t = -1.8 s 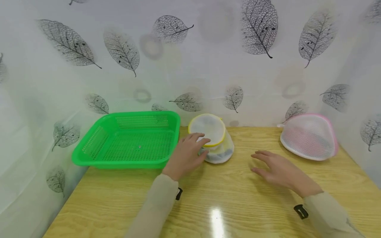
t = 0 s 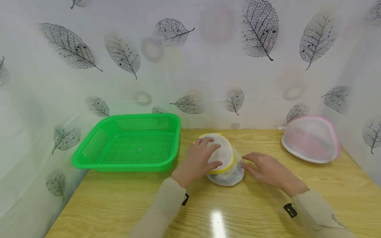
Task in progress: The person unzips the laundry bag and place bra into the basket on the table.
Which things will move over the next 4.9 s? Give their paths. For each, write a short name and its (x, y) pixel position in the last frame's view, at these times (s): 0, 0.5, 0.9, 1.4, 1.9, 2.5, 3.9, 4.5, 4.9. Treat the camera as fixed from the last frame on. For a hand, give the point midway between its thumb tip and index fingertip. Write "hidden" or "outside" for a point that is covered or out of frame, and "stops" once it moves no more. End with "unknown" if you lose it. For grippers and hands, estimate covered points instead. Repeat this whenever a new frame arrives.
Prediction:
white mesh laundry bag with yellow zipper: (221, 160) (223, 162) (229, 171) (230, 175) stops
left hand: (221, 156) (221, 157) (226, 170) stops
right hand: (243, 163) (241, 162) (243, 172) (236, 158) (223, 151) (222, 151) (225, 153) (227, 154) (229, 154)

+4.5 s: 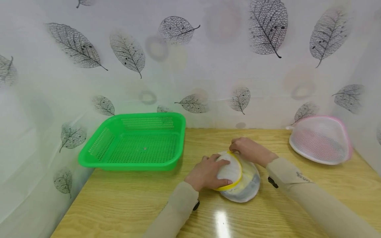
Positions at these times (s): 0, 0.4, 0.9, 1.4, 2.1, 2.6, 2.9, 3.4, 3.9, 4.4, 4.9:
right hand: (233, 155) (235, 154) (237, 155) (238, 156) (238, 153) (238, 152) (240, 153) (242, 155) (244, 156) (244, 157) (247, 158)

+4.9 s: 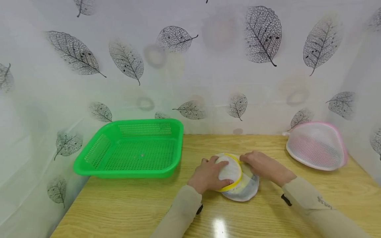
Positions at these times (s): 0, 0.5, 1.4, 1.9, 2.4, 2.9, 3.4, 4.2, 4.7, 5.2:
left hand: (230, 173) (230, 173) (231, 173) (230, 173) (230, 173) (230, 173) (230, 173) (230, 173) (230, 182) (230, 183)
right hand: (244, 164) (246, 165) (247, 170) (247, 171) (245, 171) (245, 171) (246, 172) (242, 168) stops

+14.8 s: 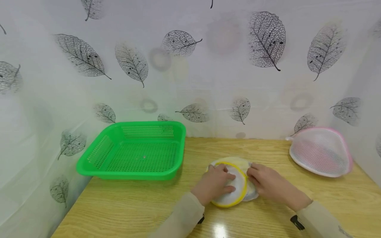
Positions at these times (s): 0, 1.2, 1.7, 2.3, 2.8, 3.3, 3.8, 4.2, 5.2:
right hand: (249, 180) (248, 173) (250, 173) (253, 174) (253, 175) (255, 177) stops

